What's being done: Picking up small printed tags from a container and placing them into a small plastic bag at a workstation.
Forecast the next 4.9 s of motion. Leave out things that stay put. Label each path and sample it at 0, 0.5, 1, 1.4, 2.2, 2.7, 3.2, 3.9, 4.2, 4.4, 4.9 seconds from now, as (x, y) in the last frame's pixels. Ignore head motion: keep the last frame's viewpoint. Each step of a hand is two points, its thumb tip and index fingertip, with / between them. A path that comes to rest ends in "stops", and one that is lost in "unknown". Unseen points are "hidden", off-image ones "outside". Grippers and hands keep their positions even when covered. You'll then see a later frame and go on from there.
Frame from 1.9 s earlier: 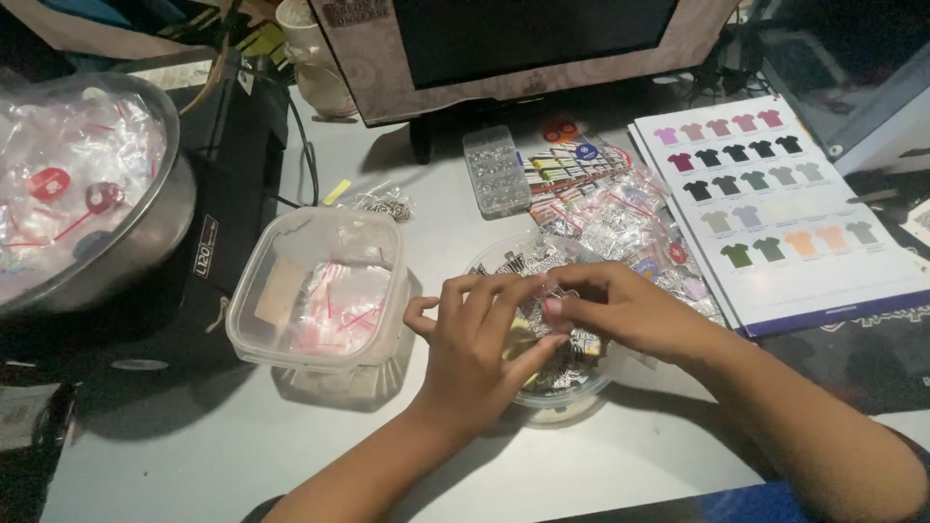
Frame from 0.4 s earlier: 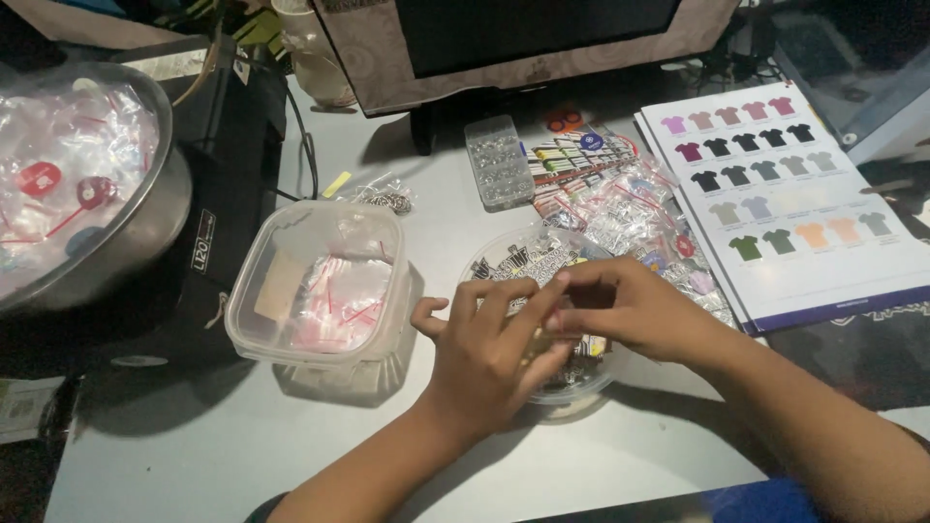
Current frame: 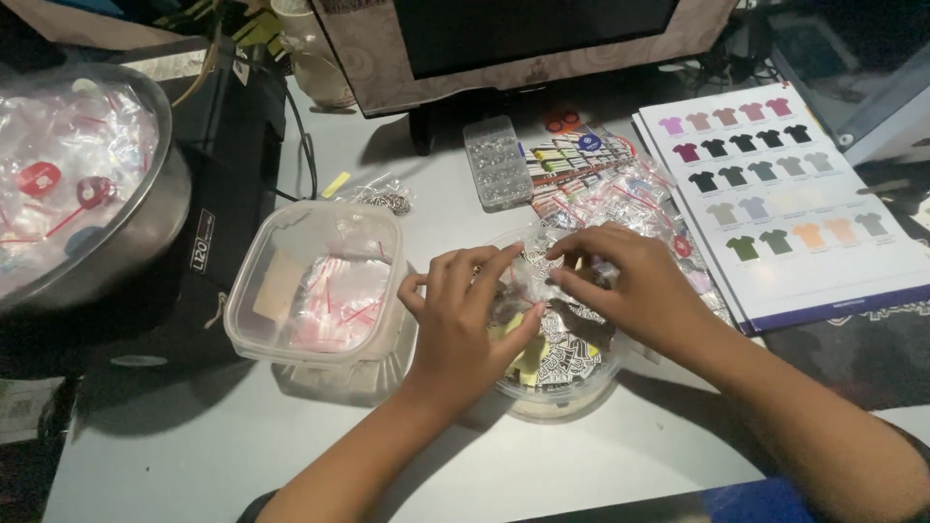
small clear zip bag with red seal: (514, 288) (514, 283) (517, 286) (523, 293) (540, 296) (537, 301) (535, 302) (549, 307) (546, 301) (532, 286) (542, 289)
left hand: (540, 310)/(521, 252) (533, 311)/(518, 243) (532, 314)/(520, 248) (535, 311)/(532, 252) (533, 311)/(541, 259) (537, 310)/(545, 263) (534, 305)/(532, 254) (542, 310)/(555, 283) (555, 319)/(554, 271) (534, 306)/(502, 238) (550, 314)/(524, 266)
right hand: (553, 280)/(551, 260) (562, 298)/(564, 289) (555, 285)/(552, 278) (552, 293)/(551, 289) (553, 294)/(548, 286) (553, 301)/(547, 289) (548, 292)/(534, 281) (542, 294)/(553, 302) (549, 292)/(544, 286) (552, 280)/(559, 275) (553, 284)/(574, 289)

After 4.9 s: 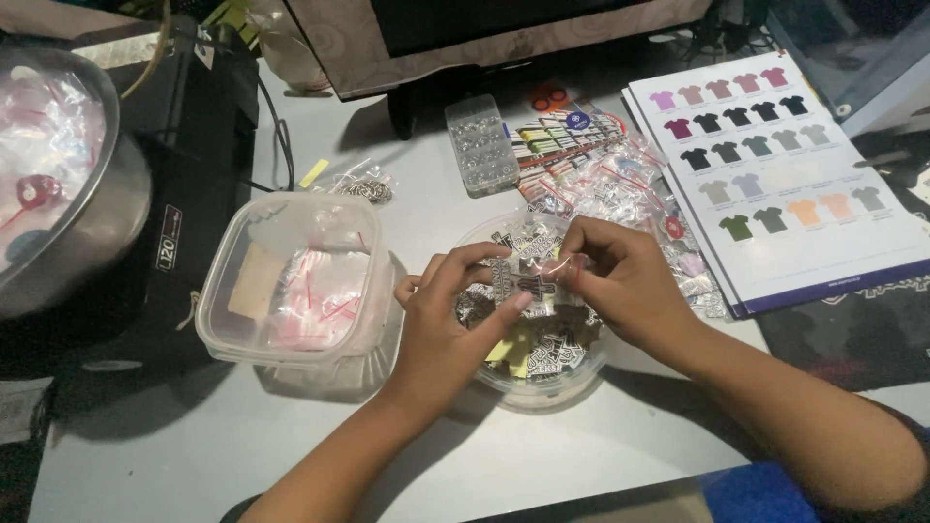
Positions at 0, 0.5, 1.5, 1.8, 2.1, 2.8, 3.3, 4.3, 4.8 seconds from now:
small clear zip bag with red seal: (526, 279) (522, 285) (526, 285) (521, 299) (516, 295) (514, 283) (526, 294) (511, 300) (507, 301)
black-and-white printed tag: (511, 279) (505, 283) (520, 284) (518, 299) (513, 297) (509, 282) hidden hidden hidden
left hand: (534, 306)/(506, 256) (520, 300)/(503, 261) (505, 286)/(510, 280) (508, 290)/(504, 284) (505, 288)/(497, 280) (485, 273)/(488, 268) (544, 324)/(520, 241) (512, 335)/(520, 262) (519, 327)/(515, 254)
right hand: (538, 273)/(560, 277) (534, 290)/(521, 287) (538, 282)/(548, 291) (527, 292)/(535, 295) (522, 301)/(537, 302) (533, 275)/(525, 273) (531, 279)/(519, 265) (550, 261)/(551, 263) (555, 260)/(572, 259)

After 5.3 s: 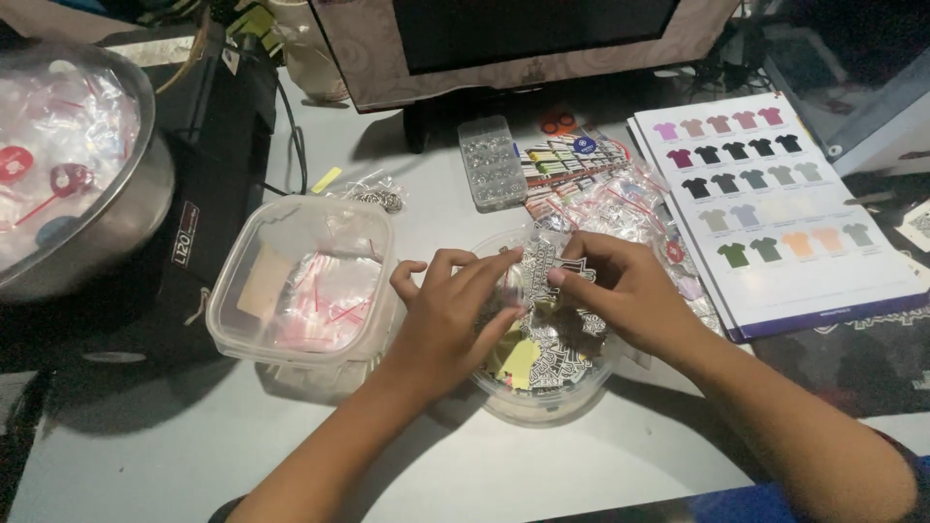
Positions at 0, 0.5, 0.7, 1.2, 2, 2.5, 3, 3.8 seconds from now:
small clear zip bag with red seal: (513, 286) (529, 307) (539, 316) (541, 315) (534, 315) (530, 311) (517, 292) (525, 300)
black-and-white printed tag: (574, 273) (571, 317) (567, 317) (562, 298) (547, 308) (536, 307) (524, 292) (523, 300)
left hand: (514, 312)/(519, 254) (531, 321)/(540, 271) (539, 334)/(547, 284) (545, 333)/(547, 281) (554, 333)/(531, 285) (551, 325)/(525, 286) (519, 310)/(496, 239) (529, 317)/(515, 289)
right hand: (545, 288)/(549, 288) (558, 325)/(562, 322) (547, 326)/(553, 323) (541, 310)/(549, 301) (535, 314)/(550, 300) (539, 309)/(546, 303) (546, 296)/(552, 291) (546, 307)/(563, 291)

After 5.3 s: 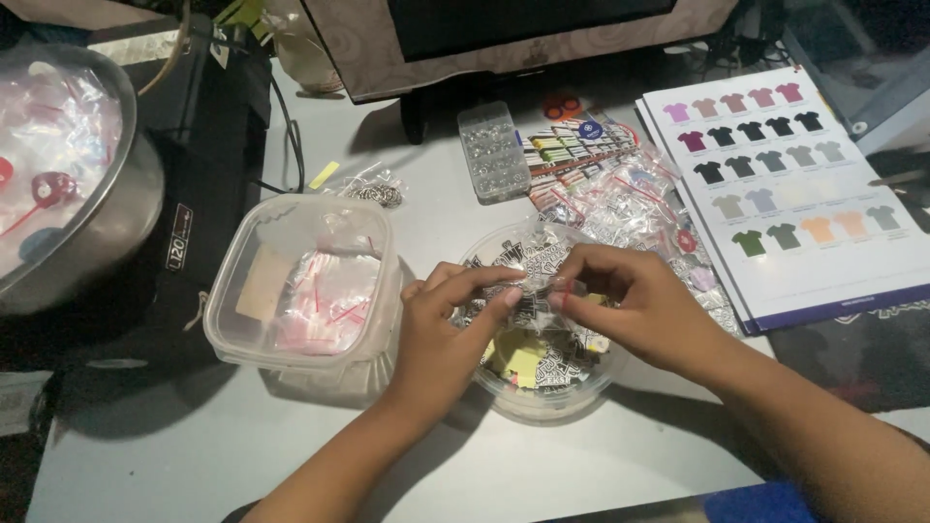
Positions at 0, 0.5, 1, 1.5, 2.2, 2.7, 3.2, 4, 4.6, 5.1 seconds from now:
small clear zip bag with red seal: (530, 295) (529, 298) (530, 301) (545, 302) (534, 317) (530, 309) (542, 299) (546, 298) (560, 266) (649, 233)
black-and-white printed tag: (530, 298) (528, 298) (529, 301) (541, 302) (530, 315) (527, 309) (539, 299) (530, 301) (535, 273) hidden
left hand: (514, 297)/(516, 280) (506, 293)/(511, 258) (510, 293)/(515, 258) (520, 302)/(523, 260) (517, 300)/(513, 286) (516, 296)/(513, 284) (524, 300)/(515, 280) (505, 289)/(500, 283) (490, 282)/(490, 277) (515, 326)/(530, 315)
right hand: (556, 307)/(554, 299) (562, 298)/(564, 292) (551, 309)/(543, 288) (561, 304)/(563, 299) (545, 318)/(552, 311) (542, 308)/(533, 302) (555, 300)/(560, 295) (553, 302)/(546, 284) (611, 230)/(595, 178) (661, 219)/(646, 196)

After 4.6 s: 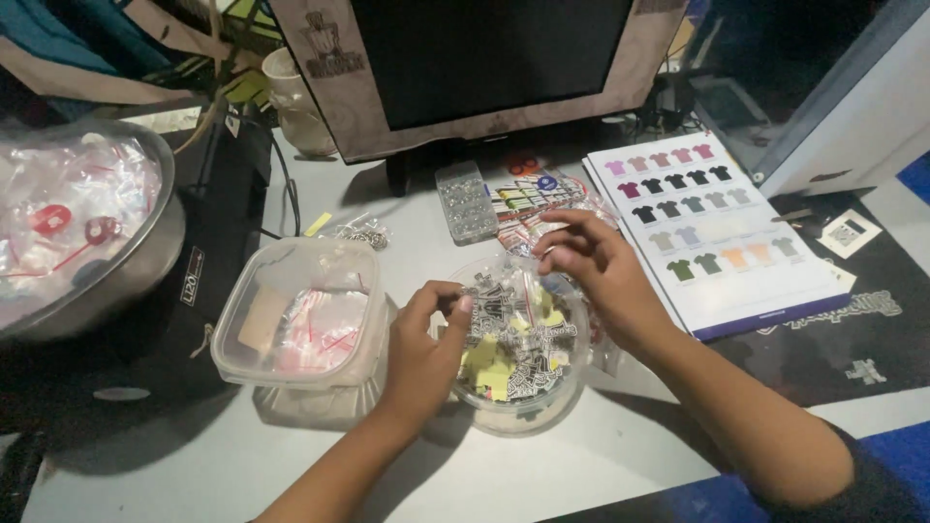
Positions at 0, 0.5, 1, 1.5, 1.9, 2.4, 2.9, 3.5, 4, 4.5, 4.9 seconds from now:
small clear zip bag with red seal: (519, 285) (594, 262) hidden hidden hidden hidden hidden hidden hidden hidden hidden
small clear zip bag with red seal: hidden hidden hidden hidden hidden (333, 303) (337, 303) (490, 335) (499, 324) (497, 336) (500, 347)
left hand: (465, 302)/(466, 299) (484, 330)/(496, 321) (369, 264)/(367, 261) (306, 330)/(315, 331) (301, 305)/(311, 272) (303, 311)/(295, 330) (350, 307)/(339, 318) (502, 354)/(484, 319) (486, 329)/(488, 316) (503, 349)/(498, 352) (501, 348)/(494, 355)
right hand: (552, 252)/(542, 217) (601, 250)/(590, 234) (571, 262)/(570, 237) (553, 299)/(550, 290) (549, 305)/(547, 293) (551, 308)/(546, 298) (543, 311)/(541, 297) (509, 343)/(514, 342) (516, 328)/(523, 315) (505, 344)/(509, 342) (507, 343)/(508, 347)

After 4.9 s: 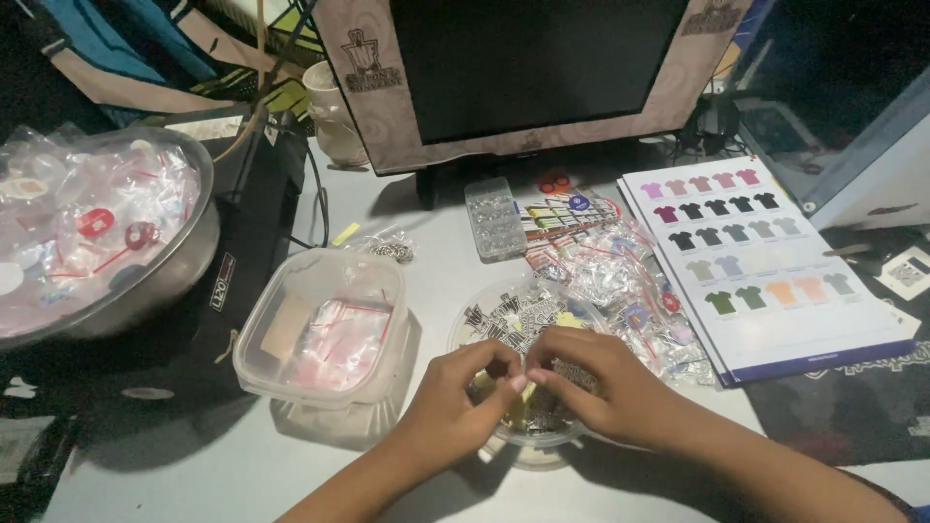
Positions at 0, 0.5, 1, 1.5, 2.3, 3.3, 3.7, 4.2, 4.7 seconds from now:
small clear zip bag with red seal: (523, 378) (523, 387) (525, 393) (519, 383) (514, 360) (518, 370) (523, 377) (519, 385) (521, 386)
left hand: (523, 378)/(516, 385) (525, 394)/(501, 408) (523, 394)/(507, 411) (534, 404)/(517, 369) (511, 362)/(504, 345) (521, 374)/(507, 367) (539, 394)/(504, 391) (523, 390)/(505, 393) (523, 398)/(508, 396)
right hand: (531, 375)/(531, 378) (525, 388)/(535, 395) (531, 390)/(542, 402) (528, 371)/(533, 382) (539, 353)/(523, 356) (530, 363)/(519, 358) (534, 371)/(541, 374) (527, 388)/(528, 390) (528, 393)/(537, 397)

